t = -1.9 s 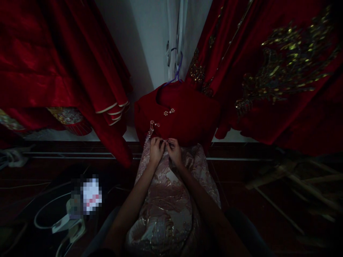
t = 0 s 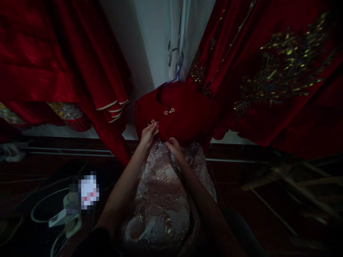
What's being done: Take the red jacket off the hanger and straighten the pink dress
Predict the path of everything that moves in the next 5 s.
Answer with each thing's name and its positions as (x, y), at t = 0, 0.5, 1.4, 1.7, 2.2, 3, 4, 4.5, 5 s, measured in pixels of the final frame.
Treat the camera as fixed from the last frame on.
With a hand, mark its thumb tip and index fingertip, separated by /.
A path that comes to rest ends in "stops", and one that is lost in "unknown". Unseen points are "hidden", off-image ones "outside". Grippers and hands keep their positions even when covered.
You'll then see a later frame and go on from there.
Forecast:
red jacket: (177, 116) (178, 116) (180, 116) (180, 115) (180, 117) (182, 114) (179, 108) (148, 152) (147, 159)
pink brocade dress: (167, 194) (167, 194) (167, 194) (167, 194) (167, 194) (167, 194) (167, 194) (175, 188) (174, 186)
left hand: (157, 124)/(158, 124) (157, 121)/(148, 120) (170, 114)/(172, 112) (171, 112)/(169, 107) (170, 112)/(170, 110) (161, 113)/(162, 102) (138, 100)/(138, 103) (151, 146)/(150, 148) (147, 156)/(145, 151)
right hand: (167, 143)/(169, 142) (164, 144)/(166, 143) (163, 145)/(167, 142) (166, 143)/(168, 139) (182, 126)/(183, 123) (170, 105)/(184, 101) (203, 97)/(208, 105) (208, 107)/(207, 108) (211, 106)/(210, 106)

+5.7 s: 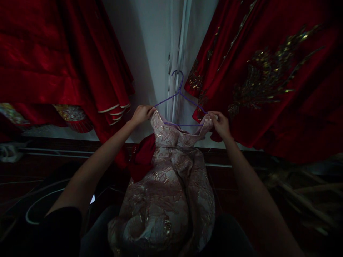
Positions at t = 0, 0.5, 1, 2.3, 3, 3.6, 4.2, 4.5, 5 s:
left hand: (156, 110)/(155, 112) (144, 126)/(143, 129) (177, 132)/(177, 132) (176, 137)/(177, 137) (177, 137)/(178, 137) (176, 136)/(177, 136) (176, 136)/(177, 136) (177, 136)/(178, 136) (181, 130)/(182, 129)

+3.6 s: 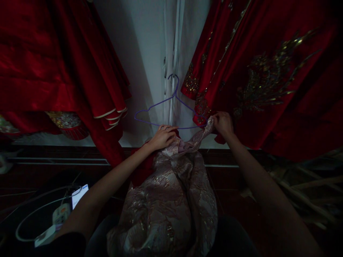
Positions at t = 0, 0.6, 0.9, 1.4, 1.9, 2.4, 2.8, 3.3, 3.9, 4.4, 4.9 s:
red jacket: (143, 171) (143, 171) (143, 171) (143, 171) (143, 171) (143, 171) (143, 171) (143, 171) (143, 171) (143, 171) (137, 162)
left hand: (175, 139)/(175, 139) (175, 138)/(175, 138) (176, 139)/(176, 138) (180, 132)/(180, 131) (140, 119)/(141, 121) (140, 122)/(140, 124) (139, 121)/(139, 124) (140, 116)/(141, 119) (136, 121)/(137, 122) (148, 108)/(150, 110) (140, 155)/(138, 151)
right hand: (214, 117)/(212, 117) (215, 117)/(213, 118) (213, 116)/(210, 117) (197, 110)/(197, 110) (198, 107)/(199, 110) (198, 107)/(199, 109) (198, 108)/(198, 109) (197, 108)/(198, 110) (197, 108)/(198, 110) (193, 110)/(194, 114) (192, 110)/(193, 114)

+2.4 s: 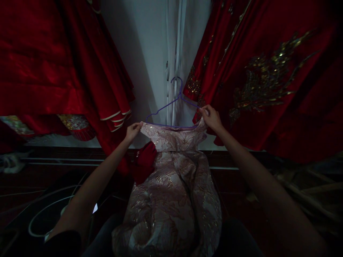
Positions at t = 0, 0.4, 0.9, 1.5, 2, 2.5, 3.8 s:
red jacket: (143, 163) (143, 163) (143, 163) (143, 163) (143, 163) (142, 162) (139, 135)
left hand: (143, 124)/(143, 126) (143, 123)/(143, 126) (144, 119)/(145, 121) (140, 123)/(141, 124) (152, 110)/(153, 112) (144, 157)/(142, 153) (140, 110)/(139, 108)
right hand: (200, 109)/(201, 111) (200, 110)/(201, 111) (200, 110)/(201, 112) (200, 110)/(200, 112) (195, 112)/(196, 115) (195, 112)/(195, 116) (203, 106)/(203, 111)

